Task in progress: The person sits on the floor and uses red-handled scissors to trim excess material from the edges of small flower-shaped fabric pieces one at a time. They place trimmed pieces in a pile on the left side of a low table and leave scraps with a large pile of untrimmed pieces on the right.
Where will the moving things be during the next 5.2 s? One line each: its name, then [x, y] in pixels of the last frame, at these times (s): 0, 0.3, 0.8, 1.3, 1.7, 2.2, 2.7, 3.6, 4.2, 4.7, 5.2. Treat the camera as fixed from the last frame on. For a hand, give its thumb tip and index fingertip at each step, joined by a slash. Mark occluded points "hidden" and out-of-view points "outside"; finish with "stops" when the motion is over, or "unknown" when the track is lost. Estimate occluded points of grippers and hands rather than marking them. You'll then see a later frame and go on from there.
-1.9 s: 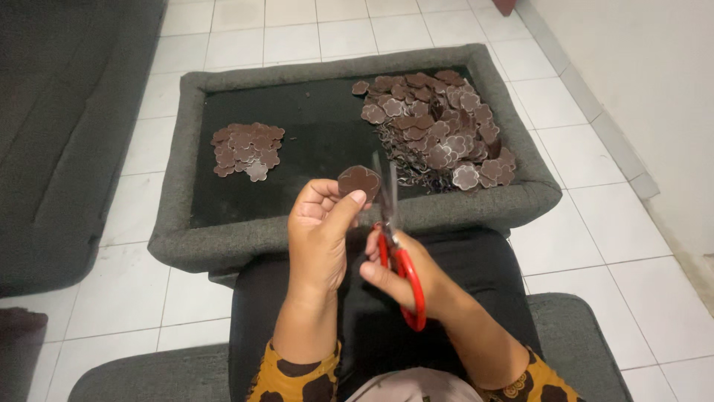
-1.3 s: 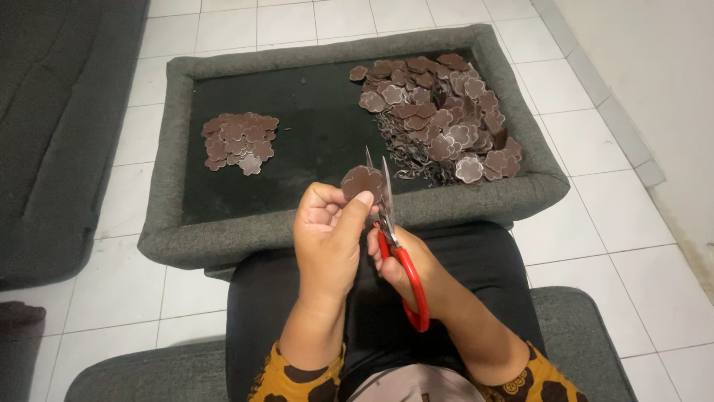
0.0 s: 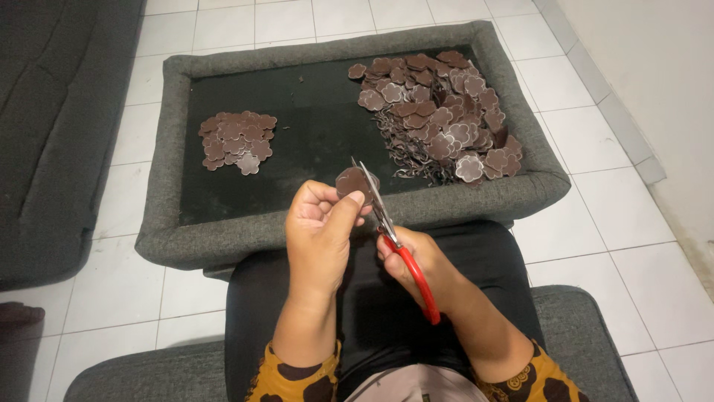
brown flower-shaped fabric piece: [357, 186] [357, 186] [357, 187] [361, 190] [360, 189] [363, 191] [360, 192] [374, 213] [383, 206] [378, 208] [371, 206]
left hand: [356, 194]/[345, 197] [354, 194]/[343, 195] [355, 197]/[343, 193] [359, 201]/[347, 197] [358, 200]/[346, 197] [363, 200]/[350, 197] [360, 198]/[348, 194] [375, 212]/[371, 217] [383, 209]/[378, 215] [378, 208]/[374, 210] [371, 206]/[366, 210]
right hand: [389, 260]/[390, 261] [388, 260]/[395, 262] [383, 256]/[392, 262] [388, 259]/[384, 262] [388, 256]/[388, 263] [388, 262]/[382, 260] [383, 262]/[384, 261] [395, 272]/[376, 250] [394, 252]/[378, 238] [393, 249]/[387, 253] [387, 252]/[390, 256]

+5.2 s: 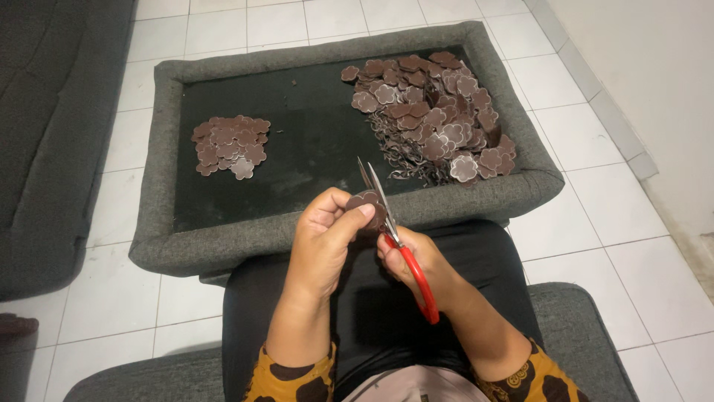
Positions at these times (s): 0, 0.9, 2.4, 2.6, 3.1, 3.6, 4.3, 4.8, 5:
brown flower-shaped fabric piece: [366, 209] [352, 206] [352, 199] [350, 198] [346, 196] [352, 202] [349, 203] [348, 204] [352, 199]
left hand: [366, 209]/[362, 212] [355, 203]/[352, 208] [358, 202]/[356, 203] [356, 201]/[355, 200] [355, 199]/[349, 195] [362, 206]/[356, 200] [360, 209]/[350, 194] [359, 210]/[340, 191] [356, 206]/[341, 188]

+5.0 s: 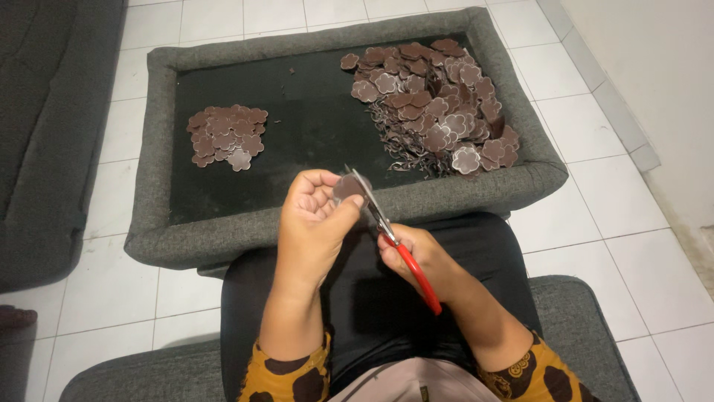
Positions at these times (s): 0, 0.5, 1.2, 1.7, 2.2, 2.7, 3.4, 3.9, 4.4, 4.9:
red-handled scissors: [389, 234] [394, 233] [394, 235] [390, 242] [389, 237] [389, 235] [383, 214] [386, 212] [388, 214] [392, 216]
brown flower-shaped fabric piece: [351, 191] [363, 185] [359, 189] [357, 196] [356, 193] [355, 190] [354, 171] [357, 173] [359, 177] [365, 184]
left hand: [356, 199]/[340, 180] [363, 196]/[367, 198] [357, 202]/[363, 200] [356, 209]/[361, 207] [356, 205]/[359, 208] [355, 198]/[358, 195] [354, 174]/[355, 169] [359, 177]/[360, 174] [363, 180]/[360, 173] [366, 182]/[367, 179]
right hand: [380, 255]/[388, 257] [388, 257]/[385, 255] [385, 257]/[391, 257] [385, 272]/[388, 264] [385, 259]/[385, 258] [378, 253]/[387, 255] [375, 231]/[379, 236] [379, 235]/[373, 231] [381, 236]/[380, 233] [390, 242]/[379, 235]

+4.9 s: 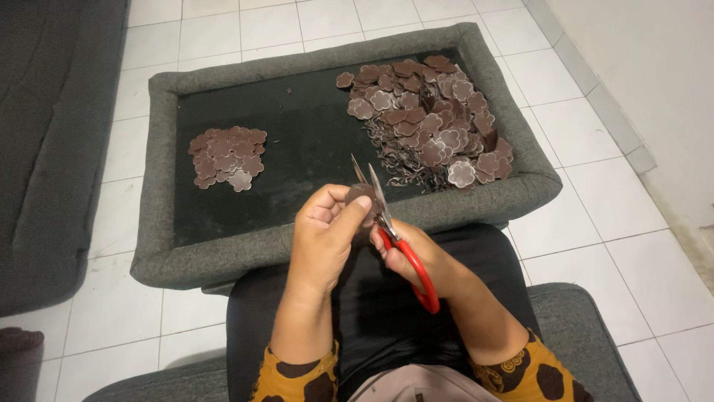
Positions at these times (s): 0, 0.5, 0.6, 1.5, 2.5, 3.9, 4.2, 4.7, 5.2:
brown flower-shaped fabric piece: [363, 202] [371, 207] [371, 207] [353, 200] [346, 193] [343, 196] stops
left hand: [364, 201]/[365, 198] [369, 205]/[366, 209] [367, 205]/[365, 209] [355, 196]/[354, 194] [352, 196]/[351, 191] [352, 199]/[341, 183] [354, 201]/[340, 184] [355, 199]/[341, 182] [350, 202]/[334, 181]
right hand: [389, 259]/[379, 251] [383, 251]/[377, 246] [385, 251]/[378, 247] [380, 240]/[382, 245] [379, 254]/[374, 255] [378, 259]/[374, 258] [376, 260]/[375, 258] [376, 252]/[377, 260] [375, 252]/[380, 258]

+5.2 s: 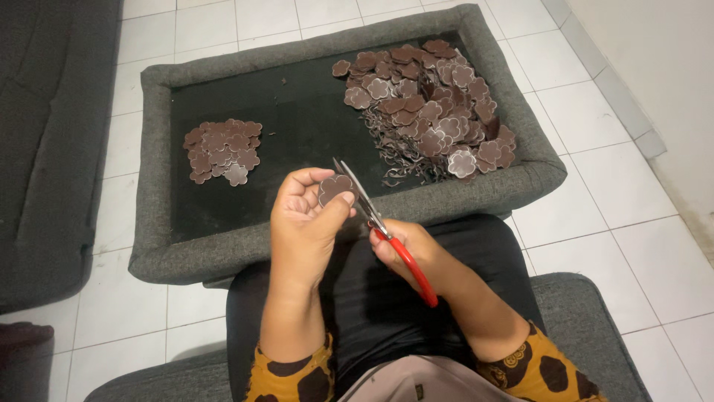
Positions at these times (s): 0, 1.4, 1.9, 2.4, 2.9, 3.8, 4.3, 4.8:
brown flower-shaped fabric piece: [337, 191] [341, 194] [345, 197] [343, 198] [352, 204] [369, 207] stops
left hand: [347, 195]/[330, 173] [346, 201]/[326, 177] [351, 204]/[328, 181] [349, 204]/[325, 183] [358, 206]/[352, 202] [374, 207]/[372, 209] [363, 202]/[368, 204] [365, 205]/[370, 207]
right hand: [373, 245]/[378, 251] [376, 255]/[391, 258] [376, 262]/[388, 260] [376, 257]/[390, 259] [382, 266]/[380, 257] [387, 255]/[378, 242] [385, 258]/[381, 250] [392, 264]/[383, 251]

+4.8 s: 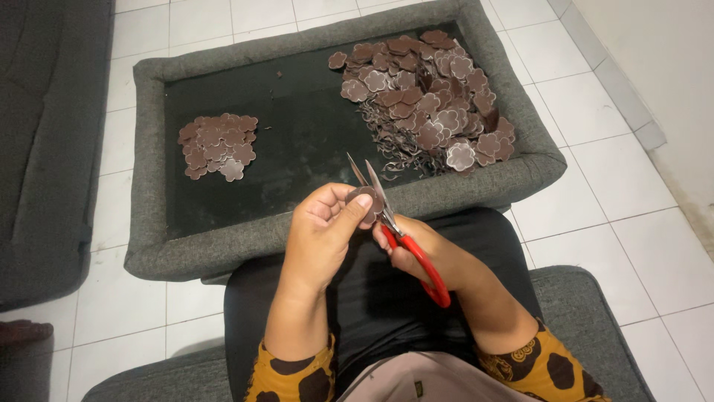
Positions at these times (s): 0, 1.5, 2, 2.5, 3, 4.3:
brown flower-shaped fabric piece: [365, 204] [350, 201] [345, 196] [338, 190] [338, 189] [343, 196]
left hand: [362, 199]/[368, 201] [351, 196]/[356, 193] [348, 190]/[349, 190] [347, 190]/[345, 186] [343, 193]/[343, 177] [346, 201]/[335, 184]
right hand: [390, 259]/[381, 246] [380, 246]/[385, 249] [376, 239]/[385, 249] [381, 225]/[387, 243] [377, 250]/[378, 247] [379, 253]/[389, 260]

